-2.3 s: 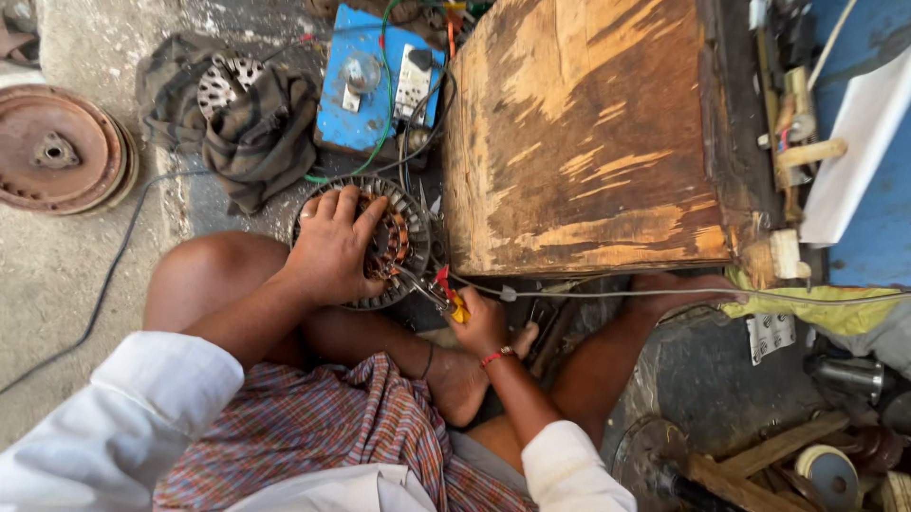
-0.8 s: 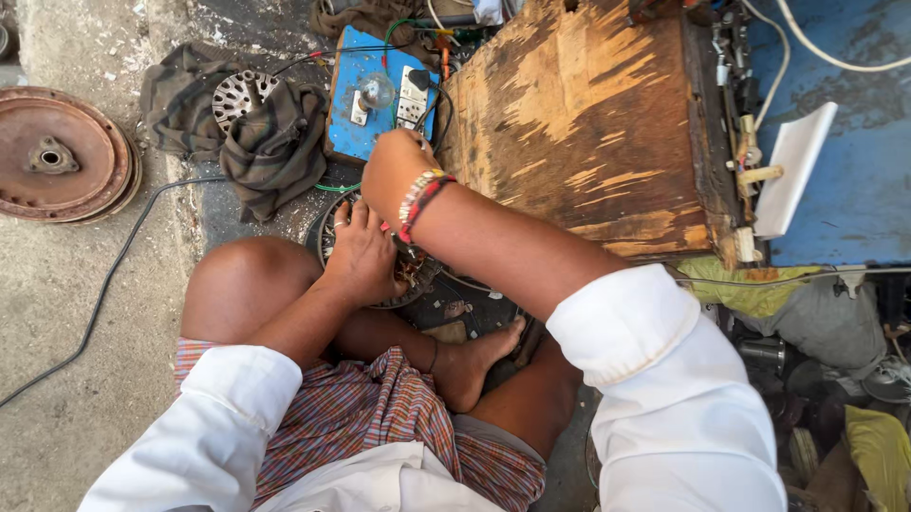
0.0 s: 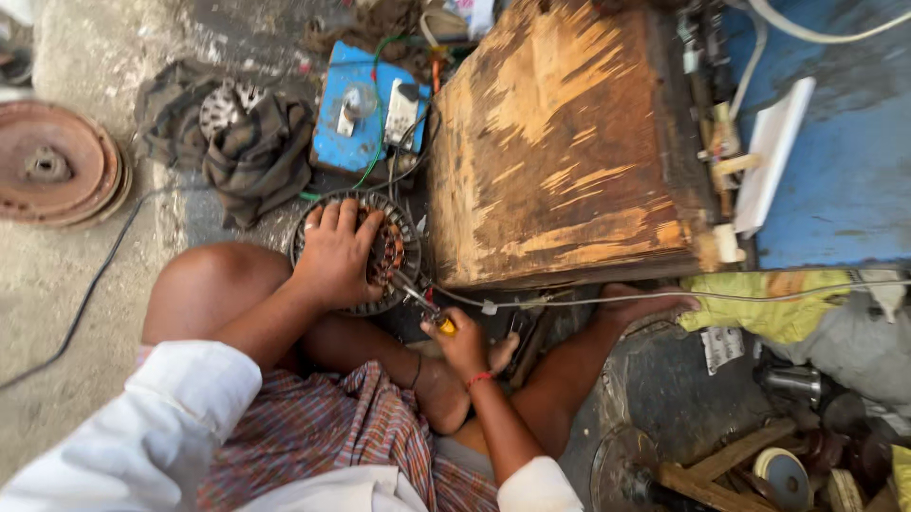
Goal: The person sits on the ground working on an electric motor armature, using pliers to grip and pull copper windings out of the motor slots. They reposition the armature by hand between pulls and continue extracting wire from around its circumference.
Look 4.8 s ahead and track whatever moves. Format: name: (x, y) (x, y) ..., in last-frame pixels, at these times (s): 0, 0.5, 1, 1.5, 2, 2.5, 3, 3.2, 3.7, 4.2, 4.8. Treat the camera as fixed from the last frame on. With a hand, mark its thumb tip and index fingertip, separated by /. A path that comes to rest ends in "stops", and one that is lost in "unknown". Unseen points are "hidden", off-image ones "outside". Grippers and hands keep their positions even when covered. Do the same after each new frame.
metal snips with yellow and red handles: (430, 309) (410, 307) (443, 301) (441, 295) (410, 305) (442, 292) (438, 260) (408, 230) (435, 242) (428, 286) (407, 293)
round motor armature with copper windings: (356, 252) (347, 245) (351, 242) (353, 237) (350, 239) (355, 235) (354, 234) (357, 234) (359, 234) (346, 228) (335, 232)
left hand: (378, 292)/(377, 208) (373, 292)/(373, 207) (371, 288)/(377, 206) (377, 282)/(375, 201) (375, 275)/(368, 196) (378, 274)/(375, 195) (378, 276)/(376, 196) (380, 275)/(377, 197) (383, 275)/(377, 196) (370, 270)/(356, 186) (360, 277)/(351, 195)
right hand: (422, 322)/(440, 317) (392, 316)/(404, 313) (442, 319)/(468, 317) (435, 310)/(454, 303) (399, 325)/(398, 332) (443, 307)/(460, 290) (455, 270)/(470, 265) (431, 216)/(440, 214) (456, 246)/(464, 237) (415, 294)/(440, 279) (381, 284)/(390, 289)

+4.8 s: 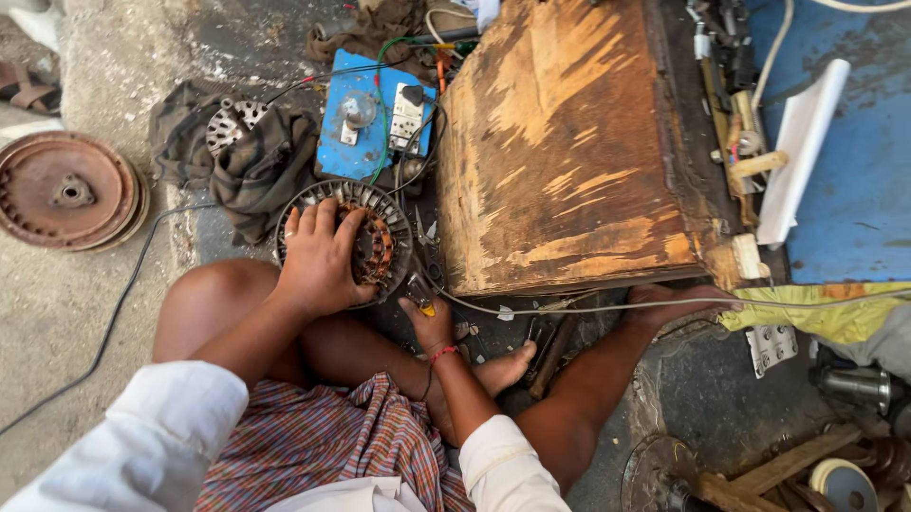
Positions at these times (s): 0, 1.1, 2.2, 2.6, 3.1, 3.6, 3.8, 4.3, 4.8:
metal snips with yellow and red handles: (423, 299) (456, 306) (464, 298) (463, 297) (455, 291) (448, 290) stops
left hand: (370, 287)/(357, 205) (382, 284)/(367, 202) (387, 285)/(374, 202) (388, 283)/(374, 201) (388, 283)/(375, 201) (398, 299)/(379, 226) (432, 339)/(419, 309) (440, 309)/(452, 303) (436, 319)/(445, 308)
right hand: (396, 291)/(406, 295) (458, 329)/(466, 289) (472, 319)/(480, 291) (471, 317)/(483, 296) (453, 313)/(473, 305) (445, 319)/(465, 310) (446, 322)/(470, 314) (449, 336)/(468, 308) (456, 329)/(475, 313)

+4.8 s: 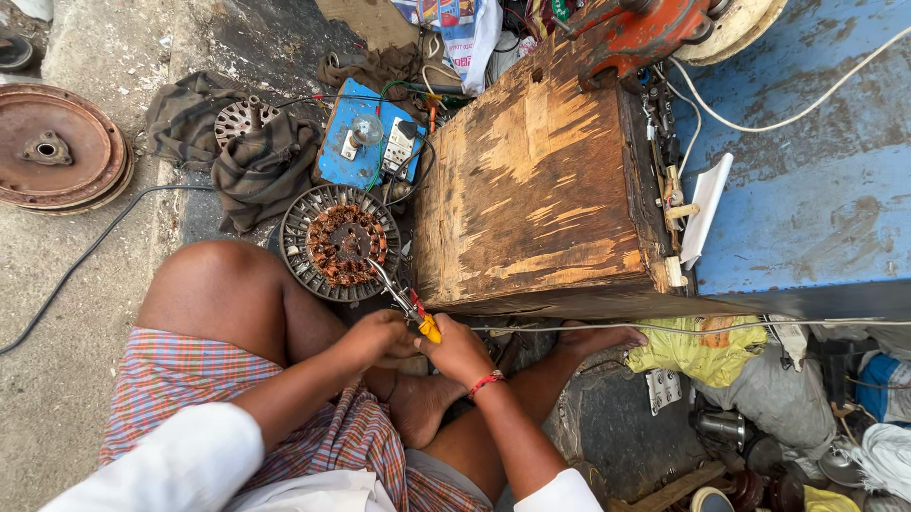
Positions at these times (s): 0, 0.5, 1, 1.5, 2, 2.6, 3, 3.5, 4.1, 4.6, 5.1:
metal snips with yellow and red handles: (414, 311) (416, 311) (383, 304) (420, 328) (427, 317) (428, 308) (429, 304) (428, 304) (422, 308) (421, 309) (414, 308)
left hand: (404, 330)/(411, 322) (358, 297)/(371, 212) (346, 293)/(363, 218) (341, 295)/(367, 222) (335, 301)/(379, 230) (341, 300)/(379, 229) (345, 302)/(382, 229) (345, 299)/(382, 228) (346, 298)/(379, 229) (348, 294)/(377, 223) (343, 291)/(375, 220)
right hand: (418, 342)/(436, 330) (417, 332)/(434, 327) (372, 306)/(385, 312) (415, 348)/(424, 337) (421, 339)/(429, 311) (437, 327)/(443, 294) (440, 322)/(447, 288) (430, 322)/(438, 303) (420, 329)/(429, 316) (414, 323)/(426, 302) (413, 337)/(412, 311)

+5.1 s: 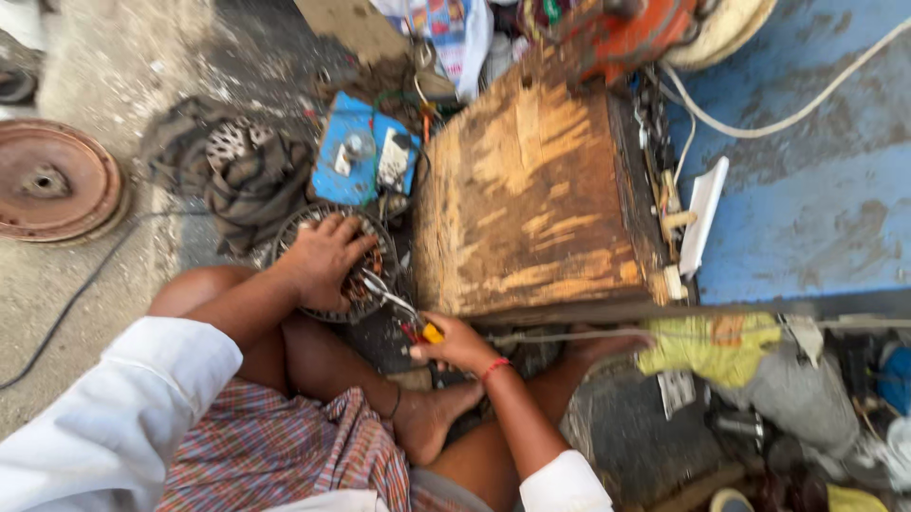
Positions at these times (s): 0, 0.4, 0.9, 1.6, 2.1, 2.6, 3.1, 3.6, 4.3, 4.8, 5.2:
metal snips with yellow and red handles: (416, 320) (420, 320) (425, 307) (423, 311) (422, 312) (407, 328) (419, 319) (427, 302) (419, 280) (419, 308) (405, 328)
right hand: (415, 350)/(414, 322) (431, 355)/(424, 331) (434, 330)/(438, 304) (426, 334)/(432, 307) (428, 331)/(436, 301) (403, 340)/(423, 320) (417, 338)/(436, 330) (456, 314)/(463, 311) (458, 286)/(461, 287) (432, 328)/(446, 318) (405, 344)/(428, 342)

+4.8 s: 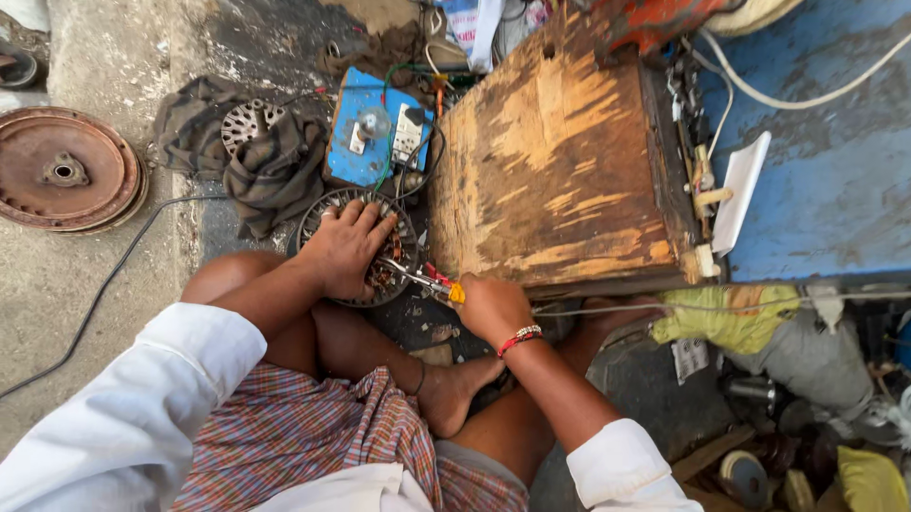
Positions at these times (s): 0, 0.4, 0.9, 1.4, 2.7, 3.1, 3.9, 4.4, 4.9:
metal snips with yellow and red handles: (438, 286) (424, 305) (420, 297) (431, 294) (442, 257) (441, 249) (482, 345) (452, 363) (443, 373)
round motor armature with copper windings: (357, 247) (354, 248) (352, 244) (354, 248) (362, 254) (362, 253) (396, 293) stops
left hand: (366, 294)/(390, 213) (363, 294)/(386, 217) (380, 266)/(383, 196) (375, 212)/(360, 212) (382, 210)/(372, 210) (380, 210)/(371, 212) (427, 268)/(415, 258) (387, 305)/(396, 276) (388, 357)/(389, 344)
right hand: (452, 305)/(466, 294) (425, 321)/(447, 318) (422, 313)/(440, 308) (440, 314)/(456, 303) (486, 256)/(490, 256) (482, 247)/(487, 245) (479, 366)/(497, 365) (448, 383)/(457, 370) (438, 398)/(442, 392)

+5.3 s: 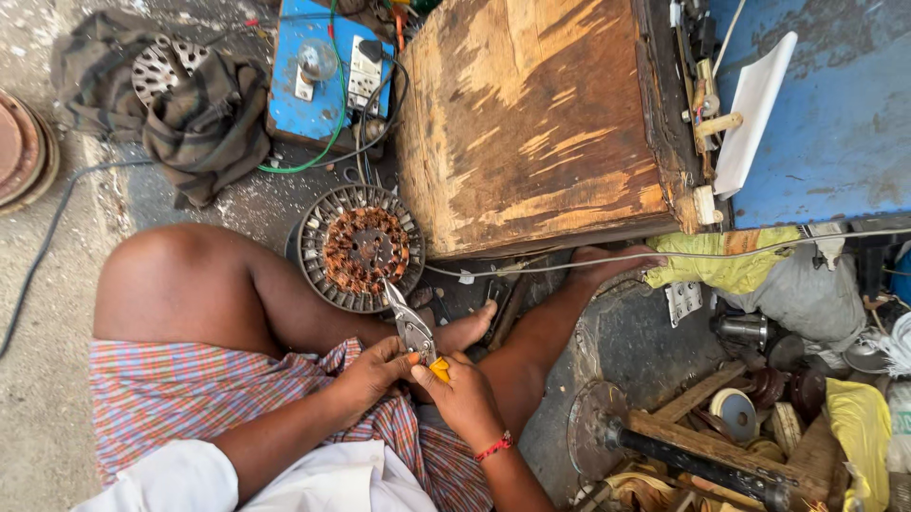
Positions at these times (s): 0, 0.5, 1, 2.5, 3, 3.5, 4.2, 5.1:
metal snips with yellow and red handles: (420, 344) (422, 351) (435, 345) (421, 329) (437, 313) (414, 335) (397, 310) (419, 341)
round motor armature with copper windings: (362, 249) (362, 249) (362, 249) (362, 249) (364, 250) (359, 252) (349, 236) (349, 236)
left hand: (414, 357)/(420, 357) (413, 361)/(419, 357) (419, 347)/(430, 356) (389, 320)/(395, 319) (398, 225)/(397, 207) (391, 227)/(392, 219) (374, 206)/(366, 202) (387, 317)/(390, 311)
right hand: (417, 369)/(429, 369) (425, 376)/(428, 383) (439, 362)/(436, 367) (419, 366)/(423, 346) (440, 344)/(459, 333) (408, 354)/(424, 350) (396, 333)/(415, 323) (418, 370)/(419, 381)

